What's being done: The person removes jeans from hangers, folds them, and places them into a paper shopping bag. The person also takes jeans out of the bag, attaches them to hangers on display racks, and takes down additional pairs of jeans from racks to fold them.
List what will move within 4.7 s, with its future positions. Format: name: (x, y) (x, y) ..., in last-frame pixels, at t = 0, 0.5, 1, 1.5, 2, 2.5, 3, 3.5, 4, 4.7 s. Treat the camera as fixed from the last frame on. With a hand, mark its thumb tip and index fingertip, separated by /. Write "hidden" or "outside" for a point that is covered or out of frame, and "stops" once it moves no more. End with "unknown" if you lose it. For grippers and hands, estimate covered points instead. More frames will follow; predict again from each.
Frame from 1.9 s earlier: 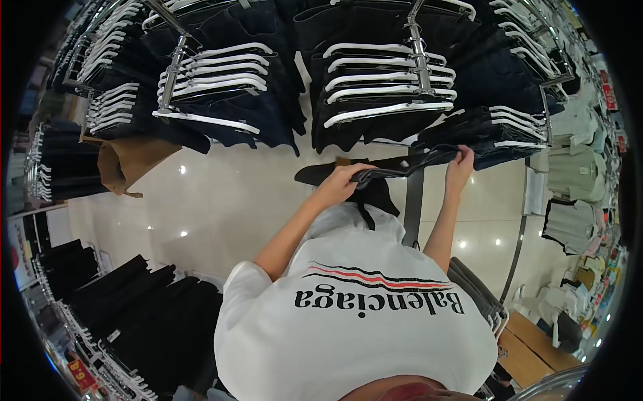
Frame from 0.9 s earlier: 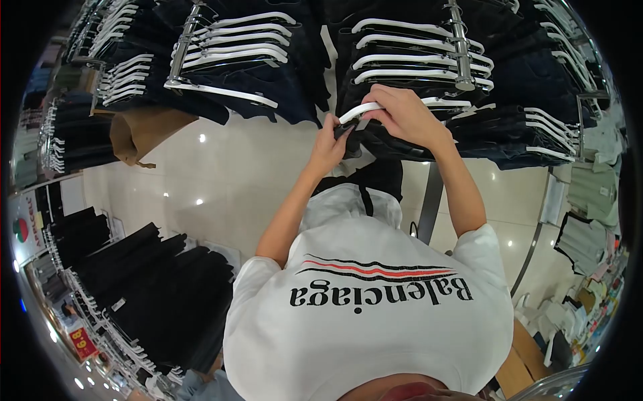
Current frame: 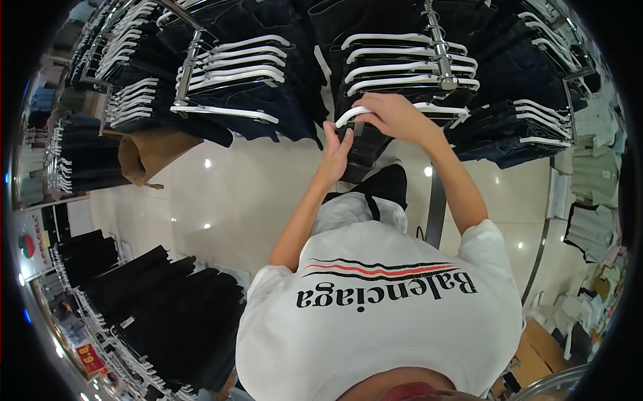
black jeans: (366, 148) (366, 139) (383, 138) (434, 144) (440, 161) (431, 153) (440, 138) (440, 138) (399, 130) (399, 130)
white clip hanger: (404, 107) (408, 111) (411, 103) (506, 95) (481, 102) (479, 124) (468, 115) (459, 114) (421, 99) (421, 99)
left hand: (350, 130)/(341, 132) (347, 124)/(350, 120) (349, 103)/(354, 99) (480, 160)/(493, 157) (518, 112)/(512, 88) (514, 141)/(514, 134) (510, 137)/(514, 124) (508, 136)/(510, 124) (433, 163)/(434, 159) (209, 236)/(213, 241)
right hand: (361, 126)/(359, 112) (407, 138)/(404, 124) (461, 170)/(460, 163) (505, 193)/(509, 183) (516, 190)/(520, 186) (513, 153)/(516, 148) (512, 146)/(515, 141) (504, 138)/(506, 133) (501, 132)/(501, 129) (253, 201)/(254, 202)

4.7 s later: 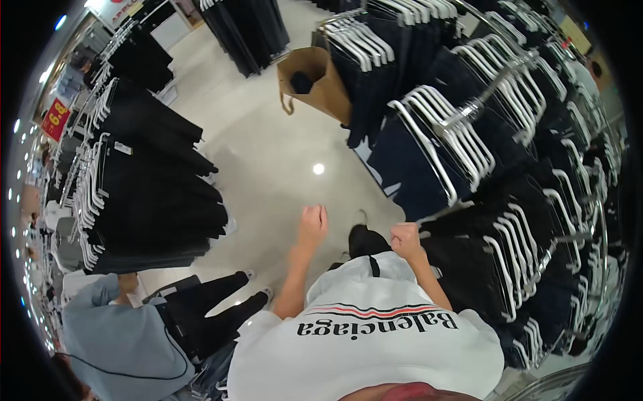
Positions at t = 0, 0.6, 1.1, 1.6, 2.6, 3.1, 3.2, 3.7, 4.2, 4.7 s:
dark blue jeans: (300, 82) (300, 82) (317, 87) (281, 33) (318, 192) (373, 183) (379, 182) (401, 197) (402, 198) (404, 214)
brown paper shopping bag: (312, 85) (312, 85) (309, 83) (302, 73) (313, 78) stops
left hand: (325, 211)/(322, 217) (258, 107)/(257, 110) (266, 73)/(267, 70) (268, 76)/(276, 73) (321, 145)/(326, 155) (383, 172)/(385, 186) (389, 169)/(392, 183) (381, 188)/(402, 183) (383, 165)/(397, 157) (386, 197)/(401, 186)
right hand: (396, 237)/(397, 238) (292, 64)/(299, 66) (297, 85)/(309, 80) (286, 34)/(296, 33) (356, 248)/(359, 242) (347, 177)/(376, 176) (360, 182)/(385, 178) (424, 217)/(411, 214) (438, 234)/(425, 233) (371, 199)/(391, 190)

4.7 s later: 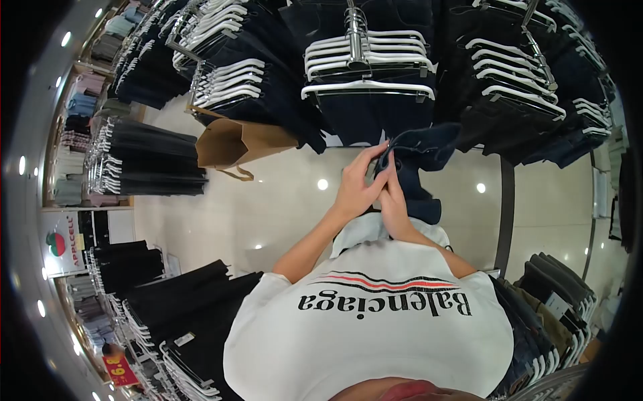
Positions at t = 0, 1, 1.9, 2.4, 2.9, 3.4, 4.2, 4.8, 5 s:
dark blue jeans: (414, 160) (339, 160) (375, 129) (324, 133) (331, 130) (321, 116) (310, 111) (317, 112) (328, 113)
white clip hanger: (368, 86) (368, 86) (368, 86) (368, 86) (356, 88) (343, 86) (336, 84) (346, 84) (345, 81)
left hand: (386, 168)/(385, 145) (280, 142)/(282, 128) (311, 125)/(313, 116) (313, 134)/(319, 125) (308, 116)/(306, 112) (300, 108)/(296, 108) (296, 99)/(291, 98) (299, 95)/(295, 97) (295, 89)/(293, 89)
right hand: (378, 181)/(382, 154) (398, 186)/(392, 176) (460, 151)/(459, 147) (312, 96)/(302, 80) (305, 100)/(307, 93) (294, 95)/(296, 91) (289, 93)/(291, 87) (345, 113)/(345, 103) (370, 124)/(375, 115)

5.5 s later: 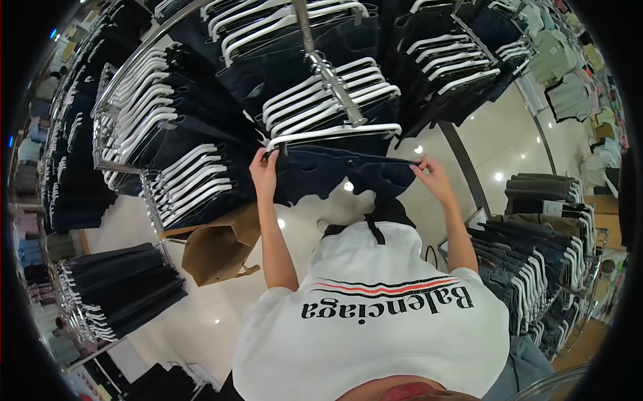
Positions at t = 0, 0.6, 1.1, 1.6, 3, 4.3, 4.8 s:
dark blue jeans: (342, 170) (371, 151) (397, 151) (384, 153) (389, 160) (343, 165) (343, 165)
white clip hanger: (334, 131) (399, 100) (376, 120) (372, 130) (374, 138) (367, 132) (340, 140)
left hand: (276, 151)/(274, 150) (395, 165)/(405, 161) (430, 97)/(421, 82) (426, 110)/(424, 104) (433, 128)/(431, 120) (430, 124)/(428, 112) (353, 197)/(360, 214)
right hand: (411, 170)/(417, 170) (441, 154)/(442, 150) (463, 132)/(461, 125) (431, 112)/(431, 108) (437, 143)/(435, 141) (447, 116)/(450, 114) (413, 154)/(428, 157)

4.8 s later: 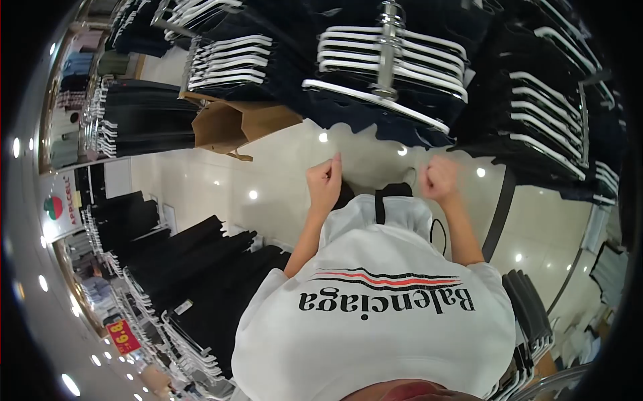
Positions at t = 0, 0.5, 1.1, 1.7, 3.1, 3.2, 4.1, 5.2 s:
brown paper shopping bag: (236, 126) (236, 126) (236, 126) (235, 129) (224, 140) (225, 140) (236, 122) (192, 108)
left hand: (339, 156)/(334, 175) (217, 179)/(213, 192) (205, 159)/(205, 152) (195, 125)/(192, 114) (180, 144)/(184, 124) (179, 142)/(180, 125) (174, 145)/(178, 148) (151, 81)/(151, 87)
right hand: (424, 164)/(435, 179) (243, 159)/(248, 172) (216, 166)/(220, 162) (230, 129)/(234, 125) (233, 151)/(238, 137) (240, 140)/(240, 123) (221, 136)/(226, 130) (154, 48)/(155, 49)

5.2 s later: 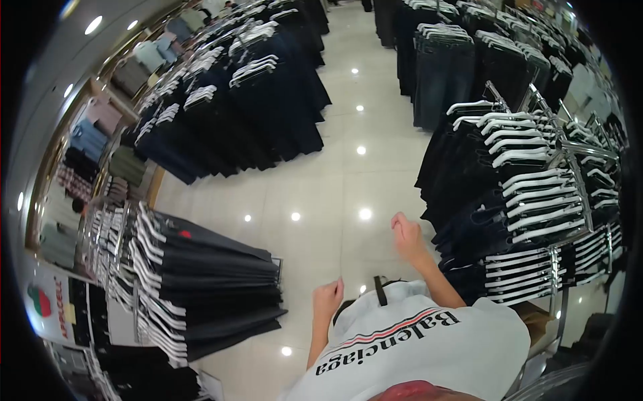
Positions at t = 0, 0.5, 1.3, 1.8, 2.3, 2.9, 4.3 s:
faded blue jeans: (442, 78) (442, 78) (442, 78) (442, 78) (442, 78) (450, 75) (460, 71)
left hand: (342, 280)/(338, 290) (365, 162)/(357, 165) (379, 75)/(375, 76) (415, 42)/(414, 42) (431, 46)/(426, 47) (436, 68)/(434, 71) (452, 55)/(449, 57)
right hand: (398, 223)/(395, 225) (402, 157)/(402, 160) (427, 91)/(426, 91) (460, 65)/(459, 65) (475, 63)/(477, 65) (469, 59)/(471, 57) (488, 62)/(487, 68)

